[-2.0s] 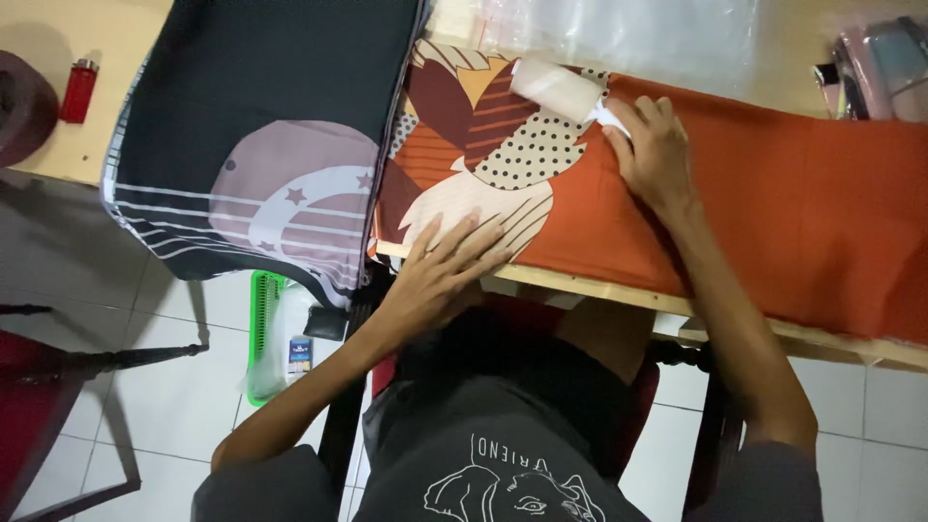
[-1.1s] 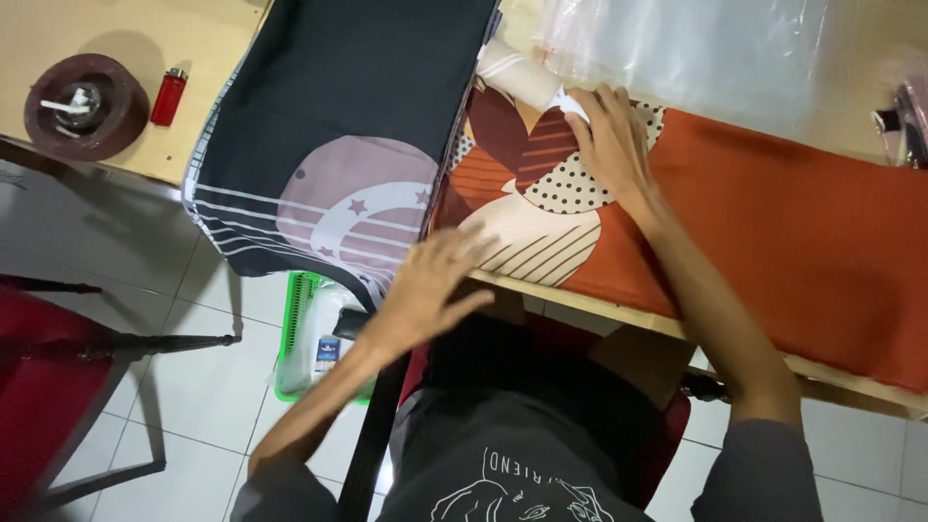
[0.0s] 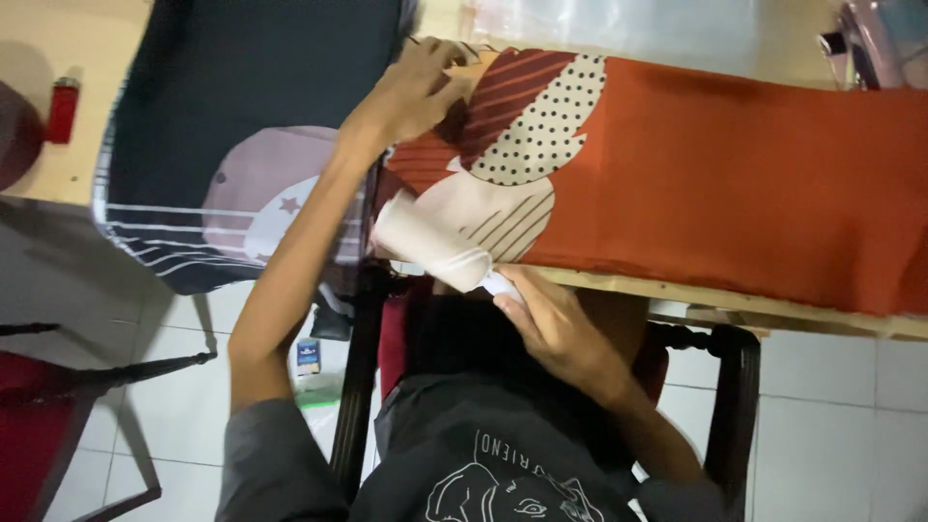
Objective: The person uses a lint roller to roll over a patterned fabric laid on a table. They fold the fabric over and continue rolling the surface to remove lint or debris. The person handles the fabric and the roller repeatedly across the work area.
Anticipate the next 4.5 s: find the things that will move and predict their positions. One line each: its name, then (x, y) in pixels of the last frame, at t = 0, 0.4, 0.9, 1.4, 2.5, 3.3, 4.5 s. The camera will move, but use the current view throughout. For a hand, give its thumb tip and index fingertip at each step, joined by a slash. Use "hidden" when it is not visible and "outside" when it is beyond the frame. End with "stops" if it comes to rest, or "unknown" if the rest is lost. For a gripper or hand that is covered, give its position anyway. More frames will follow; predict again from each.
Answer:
white lint roller: (444, 251) (468, 229) (645, 249) (562, 244) (815, 258) (851, 214) (722, 94)
left hand: (467, 80)/(470, 63) (451, 173)/(459, 140) (492, 207)/(478, 150) (510, 210)/(495, 136) (515, 213)/(498, 137) (553, 204)/(555, 123) (588, 172)/(605, 77)
right hand: (501, 299)/(490, 275) (465, 299)/(463, 289) (641, 316)/(627, 309) (568, 313)/(554, 323) (779, 317)/(757, 337) (802, 281)/(816, 279) (722, 156)/(735, 139)

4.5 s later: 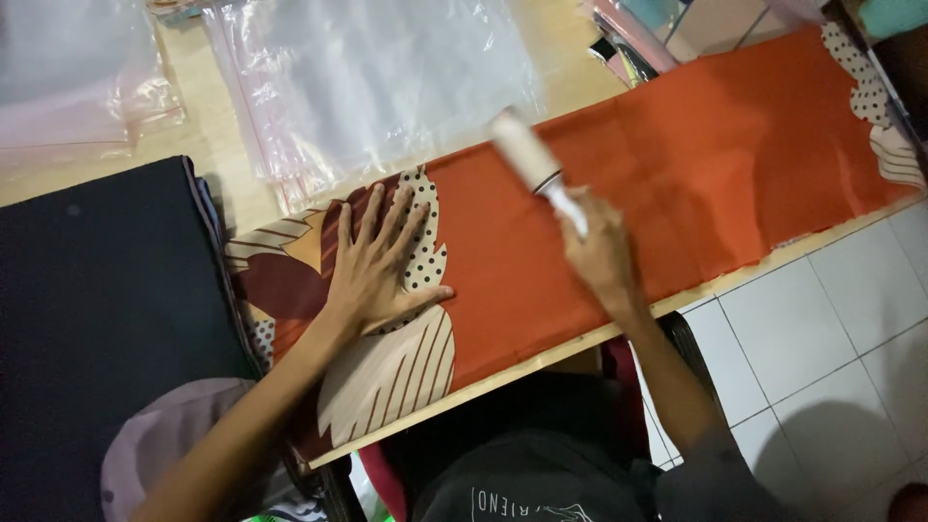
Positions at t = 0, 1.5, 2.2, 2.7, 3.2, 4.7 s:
white lint roller: (535, 164) (596, 165) (643, 154) (604, 175) (504, 286) (620, 276)
right hand: (564, 214)/(566, 195) (610, 214)/(616, 197) (649, 201)/(659, 186) (616, 228)/(624, 213) (536, 337)/(535, 315) (635, 332)/(644, 314)

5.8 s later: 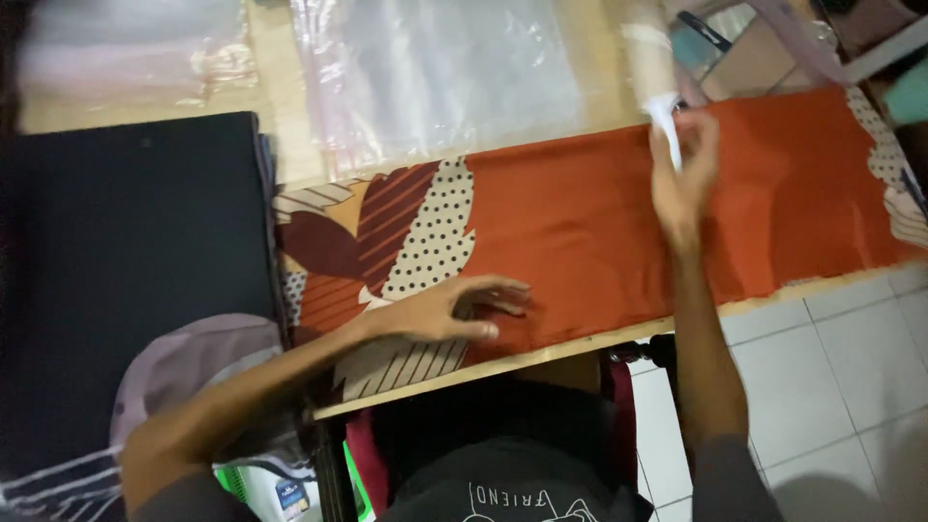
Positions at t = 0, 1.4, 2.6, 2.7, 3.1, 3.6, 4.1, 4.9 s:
white lint roller: (654, 81) (619, 44) stops
orange patterned fabric: (624, 232) (588, 244) (617, 258) (622, 262) (652, 248) (672, 230) (688, 214) (688, 213)
left hand: (499, 334)/(529, 288) (360, 221)/(331, 179) (385, 351)/(363, 321) (407, 352)/(383, 315) (509, 317)/(549, 296) (577, 290)/(609, 256) (603, 290)/(645, 267) (644, 323)/(667, 293)
right hand: (660, 128)/(675, 124) (348, 209)/(346, 209) (363, 176)/(360, 169) (379, 169)/(371, 158) (481, 129)/(461, 135) (576, 115)/(542, 132) (564, 137)/(561, 127) (574, 136)/(566, 132)

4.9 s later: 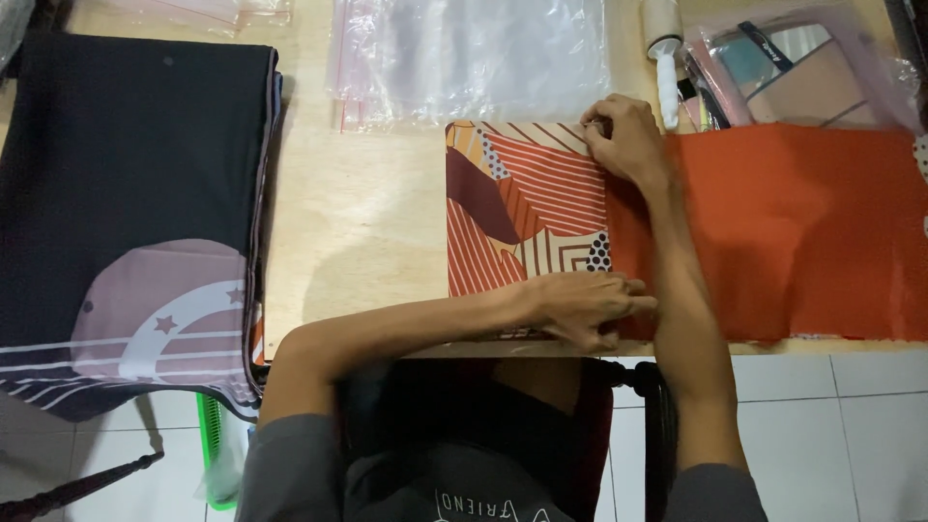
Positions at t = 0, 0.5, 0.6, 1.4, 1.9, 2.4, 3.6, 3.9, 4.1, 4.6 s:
left hand: (616, 338)/(650, 312) (608, 324)/(654, 306) (613, 302)/(659, 313) (632, 318)/(651, 319) (632, 316)/(653, 320) (639, 315)/(660, 318) (555, 369)/(602, 313) (553, 370)/(600, 315) (545, 374)/(594, 313) (543, 372)/(593, 321)
right hand: (589, 129)/(582, 124) (597, 130)/(589, 126) (588, 126)/(589, 124) (597, 126)/(592, 125) (600, 129)/(597, 132) (607, 132)/(603, 130) (501, 216)/(483, 171) (488, 203)/(474, 151) (460, 230)/(438, 190) (462, 165)/(434, 146)

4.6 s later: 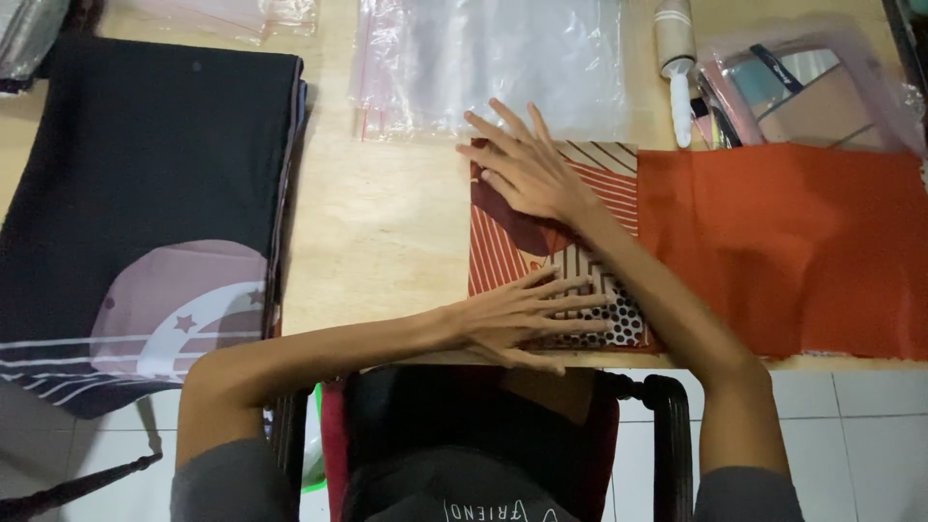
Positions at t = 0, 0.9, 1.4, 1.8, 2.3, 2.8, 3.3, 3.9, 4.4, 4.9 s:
orange patterned fabric: (710, 251) (700, 257) (696, 259) (665, 267) (585, 278) (543, 279) (545, 278) (578, 272) stops
left hand: (560, 377)/(611, 328) (471, 309)/(483, 306) (464, 317)/(462, 317) (414, 317)/(426, 322) (312, 337)/(325, 339) (268, 344)/(280, 345) (271, 365)/(295, 346) (435, 389)/(456, 332) (475, 378)/(484, 338) (487, 384)/(499, 337)
right hand: (483, 172)/(456, 153) (479, 159)/(470, 163) (473, 161)/(470, 162) (436, 154)/(434, 157) (357, 162)/(354, 163) (309, 182)/(306, 180) (328, 188)/(293, 174) (446, 179)/(451, 155) (457, 172)/(463, 163) (463, 170)/(468, 164)

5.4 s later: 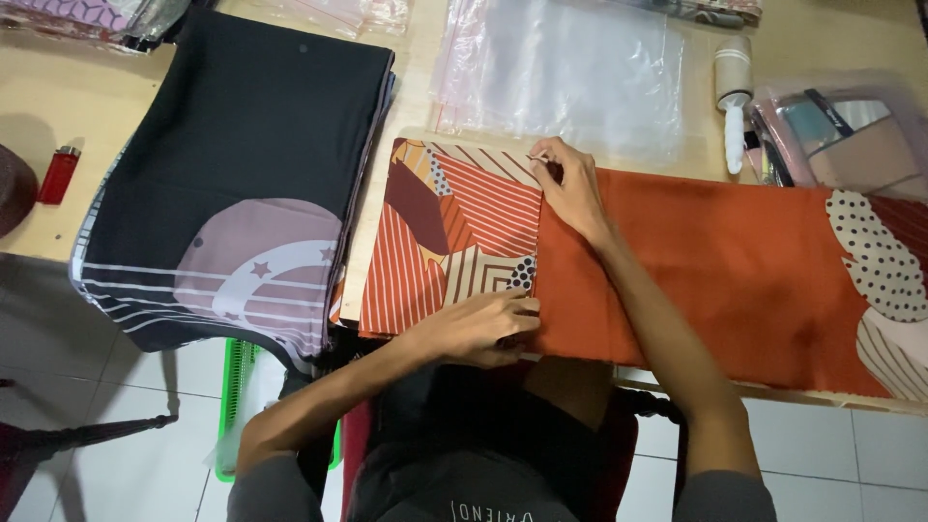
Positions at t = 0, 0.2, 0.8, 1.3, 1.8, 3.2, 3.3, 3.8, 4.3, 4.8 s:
white lint roller: (734, 94) (734, 94) (734, 94) (734, 94) (734, 94) (734, 94) (734, 94) (732, 92) (768, 75) (522, 244)
left hand: (506, 337)/(535, 329) (506, 351)/(542, 322) (531, 332)/(547, 332) (536, 338)/(554, 339) (536, 346)/(551, 343) (487, 344)/(508, 292) (489, 352)/(508, 297) (512, 355)/(541, 316) (515, 357)/(546, 319) (516, 363)/(559, 320)
right hand: (534, 164)/(531, 153) (540, 160)/(538, 151) (543, 161)/(541, 153) (547, 158)/(545, 152) (551, 162)/(551, 157) (511, 174)/(511, 128) (607, 131)/(616, 100) (729, 124)/(763, 103) (767, 116)/(769, 95) (566, 256)/(568, 244)

